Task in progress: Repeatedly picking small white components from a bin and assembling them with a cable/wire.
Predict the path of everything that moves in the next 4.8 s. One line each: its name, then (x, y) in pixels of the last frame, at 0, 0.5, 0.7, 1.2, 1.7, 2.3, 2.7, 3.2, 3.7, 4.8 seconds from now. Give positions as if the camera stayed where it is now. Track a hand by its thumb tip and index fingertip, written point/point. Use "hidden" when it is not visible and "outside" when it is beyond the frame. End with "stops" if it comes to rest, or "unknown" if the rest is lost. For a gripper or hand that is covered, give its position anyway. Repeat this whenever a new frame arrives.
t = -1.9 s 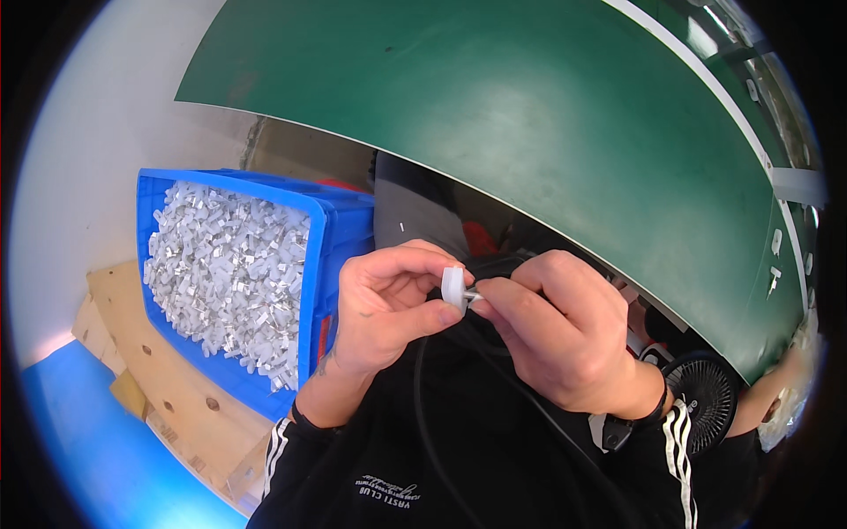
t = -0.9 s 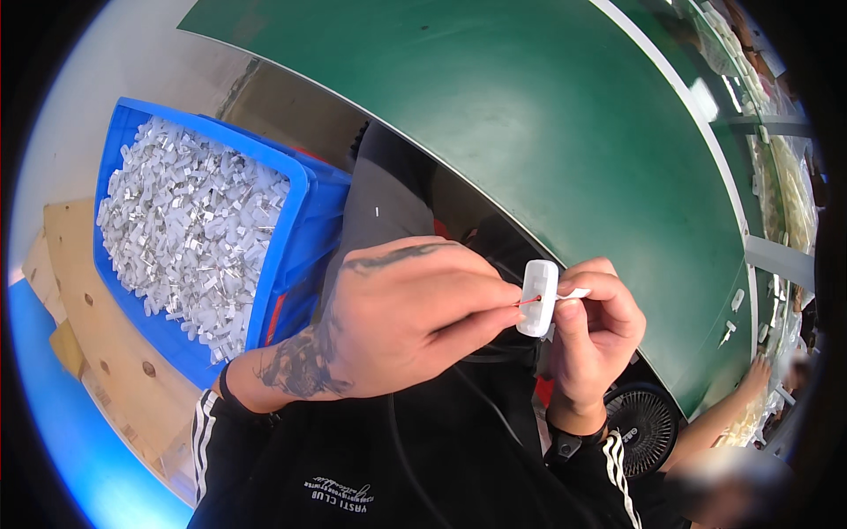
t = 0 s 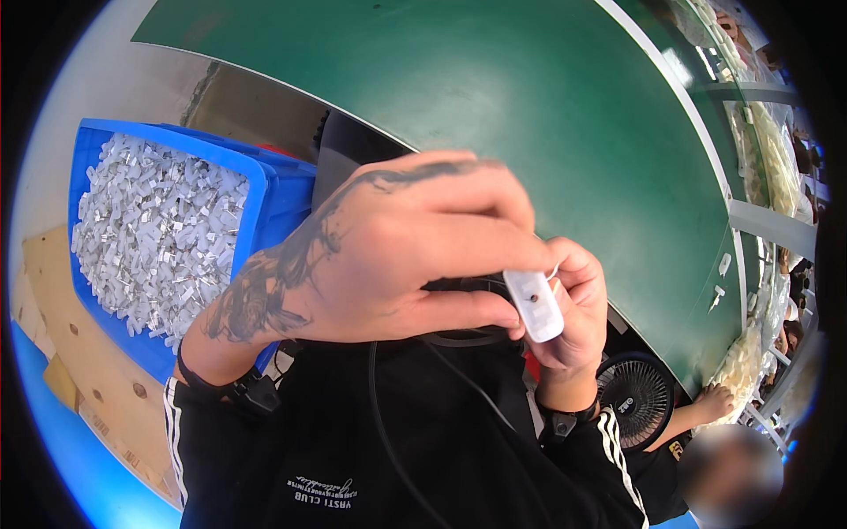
white plastic cap with wired stem: (533, 303) (551, 309) (555, 317) (578, 330) (554, 316) (549, 318) (541, 306) (676, 58) hidden hidden
left hand: (503, 317)/(533, 257) (521, 321)/(547, 279) (525, 332)/(550, 286) (533, 332)/(564, 292) (537, 329)/(567, 291) (542, 332)/(567, 292) (537, 321)/(563, 288) (167, 223)/(158, 214) (149, 203)/(136, 209) (394, 325)/(390, 255)
right hand: (554, 288)/(534, 273) (549, 311)/(537, 300) (542, 308)/(544, 299) (549, 310)/(560, 302) (538, 315)/(543, 298) (554, 311)/(548, 304) (563, 294)/(544, 290) (688, 66)/(675, 60) (722, 94)/(706, 72) (441, 274)/(429, 261)

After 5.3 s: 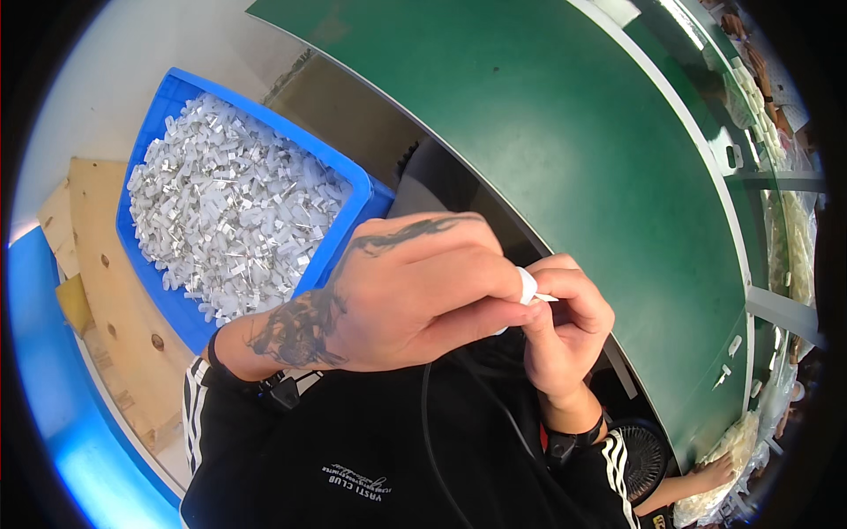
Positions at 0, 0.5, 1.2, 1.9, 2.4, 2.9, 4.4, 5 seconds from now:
white plastic cap with wired stem: (524, 288) (548, 285) (547, 314) (562, 321) (717, 142) hidden hidden hidden
white plastic cap with wired stem: hidden hidden hidden hidden hidden hidden (393, 277) (500, 289)
left hand: (507, 319)/(509, 287) (515, 326)/(521, 293) (525, 329)/(549, 292) (542, 330)/(571, 304) (225, 192)/(219, 181) (227, 211)/(214, 194) (408, 318)/(383, 234) (476, 275)/(494, 251)
right hand: (516, 301)/(522, 286) (542, 297)/(542, 279) (540, 319)/(538, 306) (555, 322)/(557, 313) (730, 160)/(718, 146) (747, 163)/(730, 141) (416, 303)/(429, 275) (524, 303)/(526, 295)

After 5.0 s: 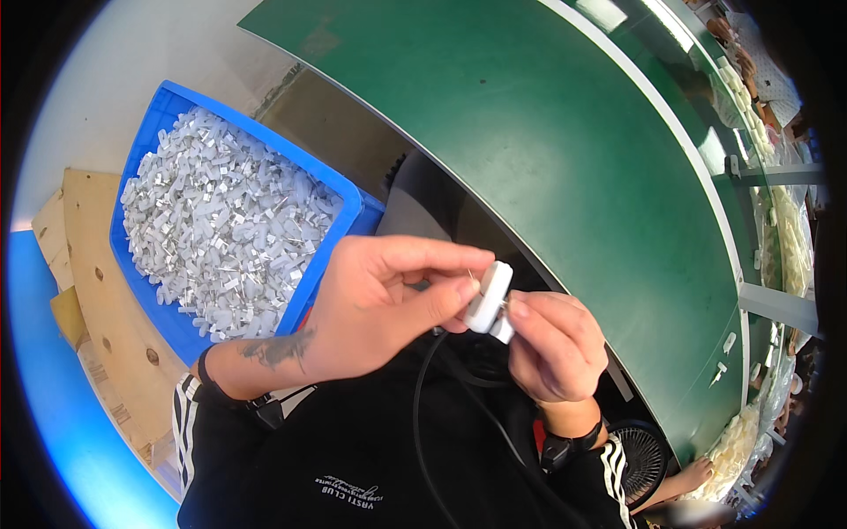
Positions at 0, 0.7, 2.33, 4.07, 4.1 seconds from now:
white plastic cap with wired stem: (490, 298) (528, 320) hidden hidden hidden
left hand: (465, 284)/(483, 261) (512, 343)/(522, 293) (200, 225)/(194, 219) (197, 242)/(205, 242) (200, 243)/(208, 242)
right hand: (514, 310)/(515, 302) (529, 330)/(528, 311) (734, 141)/(723, 127) (321, 288)/(314, 237) (298, 286)/(294, 226)

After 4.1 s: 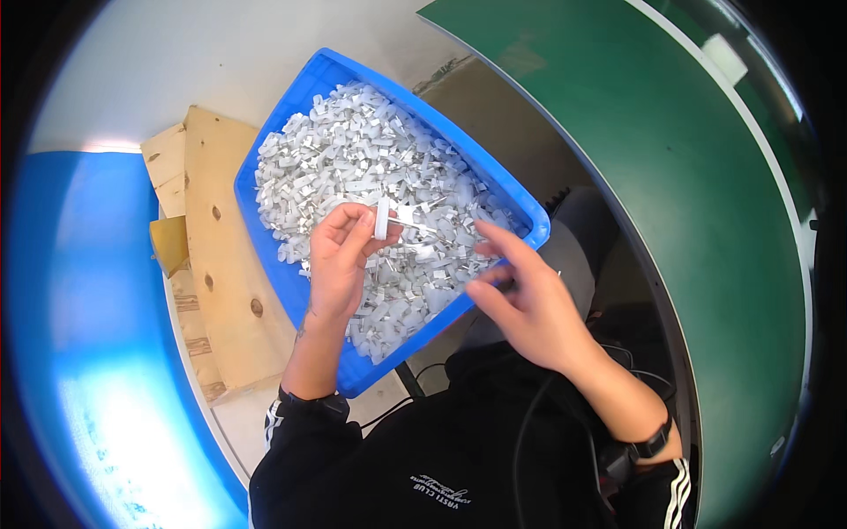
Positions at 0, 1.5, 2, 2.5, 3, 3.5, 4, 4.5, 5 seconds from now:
white plastic cap with wired stem: (383, 218) (563, 336) (636, 357) (647, 358) (643, 351) (704, 342) hidden hidden hidden
left hand: (369, 216)/(377, 217) (544, 354)/(565, 312) (601, 365)/(618, 340) (626, 367)/(658, 334) (626, 365)/(653, 334) (542, 275)/(552, 236) (428, 229)/(417, 216) (412, 224)/(404, 218) (487, 304)/(489, 288)
right hand: (475, 290)/(483, 231) (589, 347)/(597, 334) (627, 358)/(638, 346) (635, 362)/(644, 348) (637, 364)/(646, 350) (730, 350)/(723, 333) unknown

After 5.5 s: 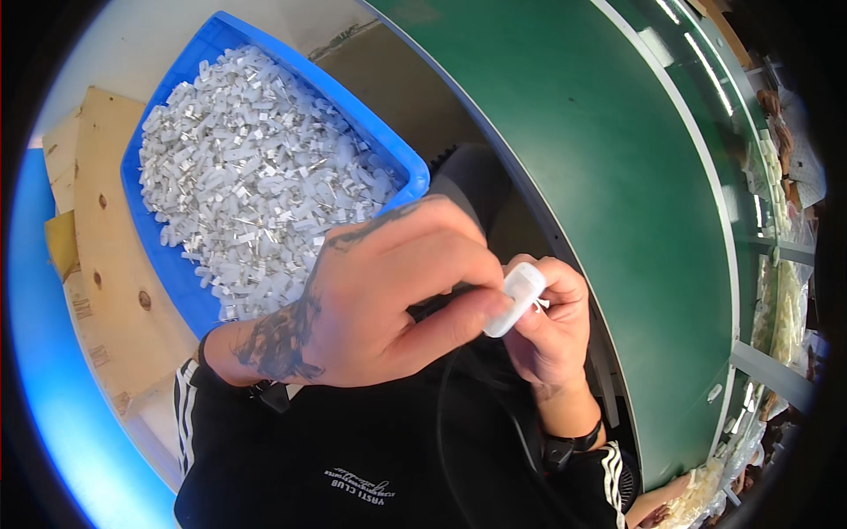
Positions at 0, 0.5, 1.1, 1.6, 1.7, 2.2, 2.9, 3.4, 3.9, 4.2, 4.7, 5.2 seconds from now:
white plastic cap with wired stem: (515, 299) (537, 321) (544, 323) (539, 327) (539, 321) (573, 333) (582, 336) (579, 341) (604, 332) (697, 262) hidden hidden
left hand: (482, 314)/(490, 285) (516, 325)/(547, 293) (519, 330)/(543, 293) (521, 349)/(544, 292) (523, 339)/(549, 290) (558, 352)/(582, 306) (569, 354)/(592, 308) (565, 357)/(599, 319) (572, 336)/(595, 314) (363, 255)/(367, 237) (302, 221)/(296, 211) (296, 186)/(312, 176)
right hand: (515, 307)/(515, 293) (527, 322)/(525, 308) (530, 330)/(538, 316) (535, 332)/(541, 308) (539, 330)/(540, 305) (551, 349)/(569, 329) (588, 341)/(586, 325) (591, 340)/(584, 323) (581, 336)/(574, 318) (710, 262)/(703, 249) (740, 197)/(732, 180) (516, 353)/(503, 326)

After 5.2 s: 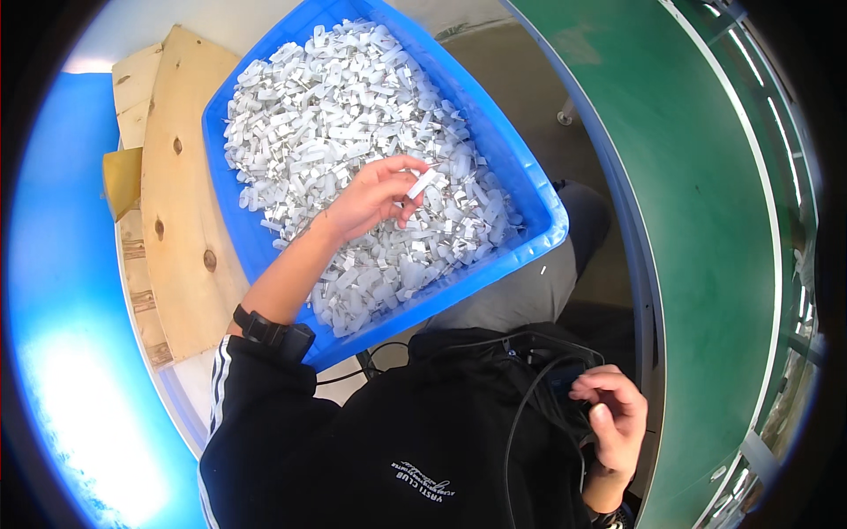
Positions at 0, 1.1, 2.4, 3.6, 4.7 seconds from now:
white plastic cap: (422, 184) hidden (606, 359) (624, 384) (655, 351)
metal stem with wires and white tag: hidden (598, 345) (617, 409) (650, 402) (661, 396)
left hand: (413, 187)/(431, 181) (565, 346)/(573, 346) (619, 401)/(631, 384) (658, 358)/(664, 359) (653, 349)/(662, 334)
right hand: (596, 408)/(588, 379) (573, 354)/(600, 320) (619, 415)/(597, 414) (632, 397)/(662, 393) (657, 396)/(660, 382)

